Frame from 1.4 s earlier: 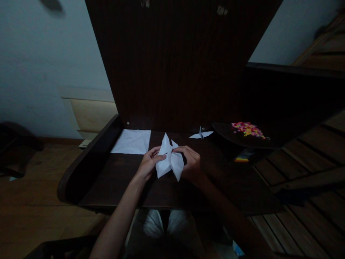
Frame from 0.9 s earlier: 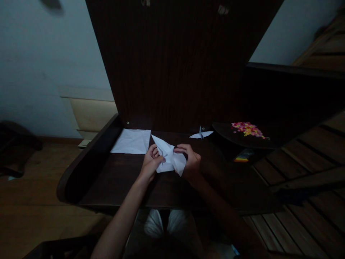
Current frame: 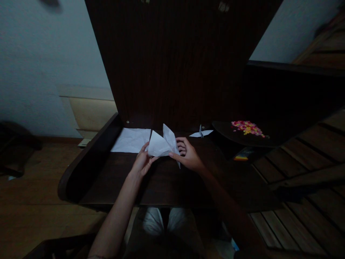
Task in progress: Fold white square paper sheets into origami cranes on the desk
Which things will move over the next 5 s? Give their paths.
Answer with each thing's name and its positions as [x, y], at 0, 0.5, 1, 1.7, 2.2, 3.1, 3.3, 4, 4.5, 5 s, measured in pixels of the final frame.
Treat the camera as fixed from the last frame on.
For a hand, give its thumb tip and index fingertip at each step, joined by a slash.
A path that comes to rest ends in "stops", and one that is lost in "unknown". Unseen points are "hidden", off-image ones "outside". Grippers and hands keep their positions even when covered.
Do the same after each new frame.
white origami crane paper: [164, 145] [163, 144] [167, 144] [167, 144] [164, 139] [165, 137] [168, 137] [161, 135] [154, 139] [149, 139]
left hand: [154, 150]/[151, 142] [152, 146]/[152, 142] [167, 152]/[161, 148] [165, 149]/[157, 143] [165, 151]/[156, 142] [159, 145]/[156, 141] [160, 147]/[159, 138] [148, 142]/[146, 140] [147, 144]/[145, 141] [146, 142]/[136, 141]
right hand: [171, 155]/[175, 142] [172, 152]/[175, 141] [175, 150]/[172, 145] [178, 147]/[176, 143] [172, 149]/[170, 148] [172, 149]/[171, 146] [170, 144]/[176, 143] [177, 140]/[175, 146] [165, 149]/[166, 152] [159, 152]/[161, 155]

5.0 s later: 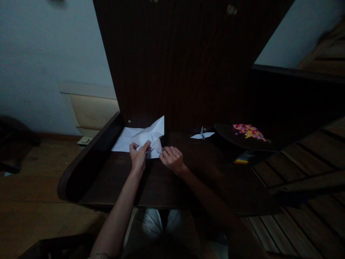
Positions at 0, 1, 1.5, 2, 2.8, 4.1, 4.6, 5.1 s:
white origami crane paper: [151, 139] [153, 139] [152, 142] [151, 139] [158, 135] [129, 136] [133, 140] [133, 140]
left hand: [149, 143]/[138, 141] [158, 147]/[151, 142] [158, 149]/[153, 145] [149, 142]/[152, 141] [158, 142]/[157, 142] [138, 151]/[146, 137] [147, 144]/[142, 134] [146, 144]/[139, 134]
right hand: [161, 153]/[163, 156] [164, 148]/[166, 142] [164, 147]/[162, 146] [162, 149]/[158, 149] [167, 146]/[165, 146] [177, 146]/[176, 150] [194, 141]/[193, 142] [201, 139]/[205, 135]

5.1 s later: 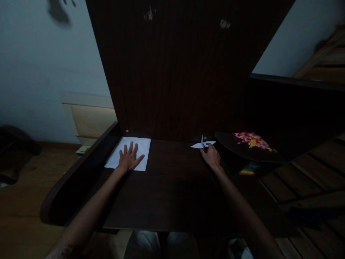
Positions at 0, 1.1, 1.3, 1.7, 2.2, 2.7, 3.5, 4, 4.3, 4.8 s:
white origami crane paper: [203, 145] [197, 146] [190, 151] [174, 167] [175, 172] [169, 170] [174, 179] [177, 177] [175, 169] [172, 168]
left hand: [143, 156]/[136, 145] [145, 153]/[138, 142] [146, 152]/[140, 141] [174, 166]/[169, 161] [173, 168]/[170, 165] [161, 161]/[164, 163] [169, 170]/[171, 168] [166, 164]/[169, 166] [167, 169]/[161, 165] [165, 166]/[165, 166]
right hand: [202, 149]/[206, 144] [203, 147]/[202, 148] [197, 152]/[197, 153] [184, 172]/[182, 171] [181, 184]/[179, 180] [191, 178]/[191, 178] [181, 172]/[181, 170] [184, 170]/[185, 170] [181, 166]/[183, 165] [176, 171]/[178, 170]

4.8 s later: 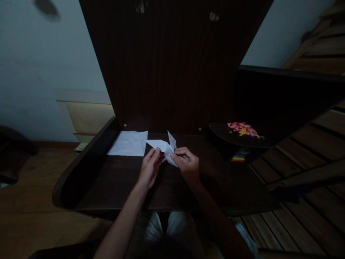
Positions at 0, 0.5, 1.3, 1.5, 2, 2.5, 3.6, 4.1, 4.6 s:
white origami crane paper: [168, 150] [169, 153] [174, 158] [174, 160] [170, 152] [171, 153] [169, 163] [169, 165] [168, 166]
left hand: [162, 151]/[162, 152] [168, 158]/[163, 152] [169, 155]/[166, 155] [168, 154]/[165, 157] [163, 151]/[164, 154] [165, 157]/[161, 151] [157, 174]/[158, 166] [154, 183]/[152, 178] [159, 178]/[160, 159]
right hand: [172, 156]/[174, 155] [173, 156]/[176, 157] [177, 153]/[183, 147] [176, 154]/[180, 153] [178, 156]/[181, 158] [185, 154]/[186, 156] [202, 146]/[183, 159] [182, 167]/[173, 150] [176, 172]/[175, 149]

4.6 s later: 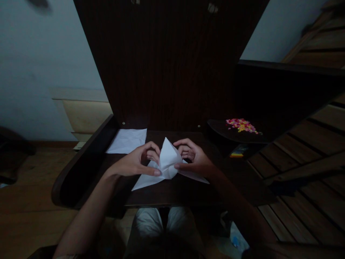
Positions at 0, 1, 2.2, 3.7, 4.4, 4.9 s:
white origami crane paper: [168, 163] [167, 156] [163, 157] [164, 157] [151, 154] [145, 172]
left hand: [158, 175]/[160, 156] [164, 165]/[166, 160] [163, 171]/[167, 162] [159, 171]/[164, 164] [141, 166]/[146, 163] [130, 164]/[136, 161]
right hand: [176, 169]/[174, 146] [173, 160]/[175, 139] [175, 158]/[174, 151] [177, 161]/[179, 157] [180, 178]/[172, 150] [175, 201]/[163, 159]

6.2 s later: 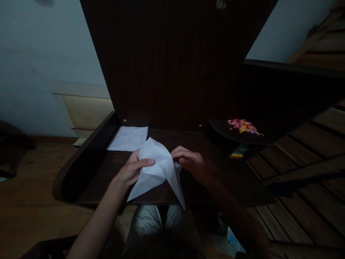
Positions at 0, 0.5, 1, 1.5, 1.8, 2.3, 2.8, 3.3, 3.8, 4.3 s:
white origami crane paper: [156, 168] [158, 171] [160, 174] [159, 174] [160, 173] [160, 172] [158, 178] [155, 181] [152, 166] [151, 163]
left hand: [156, 163]/[156, 156] [158, 167]/[159, 157] [156, 168]/[161, 158] [151, 171]/[159, 162] [150, 171]/[158, 161] [147, 169]/[152, 164] [140, 169]/[143, 166] [138, 171]/[140, 173] [143, 166]/[143, 165] [137, 157]/[144, 153]
right hand: [182, 162]/[170, 163] [171, 168]/[172, 170] [171, 171]/[171, 169] [169, 179]/[170, 177] [171, 176]/[172, 176] [171, 175]/[168, 174] [168, 191]/[162, 181] [164, 186]/[159, 182] [164, 178]/[162, 178] [162, 173]/[162, 175]

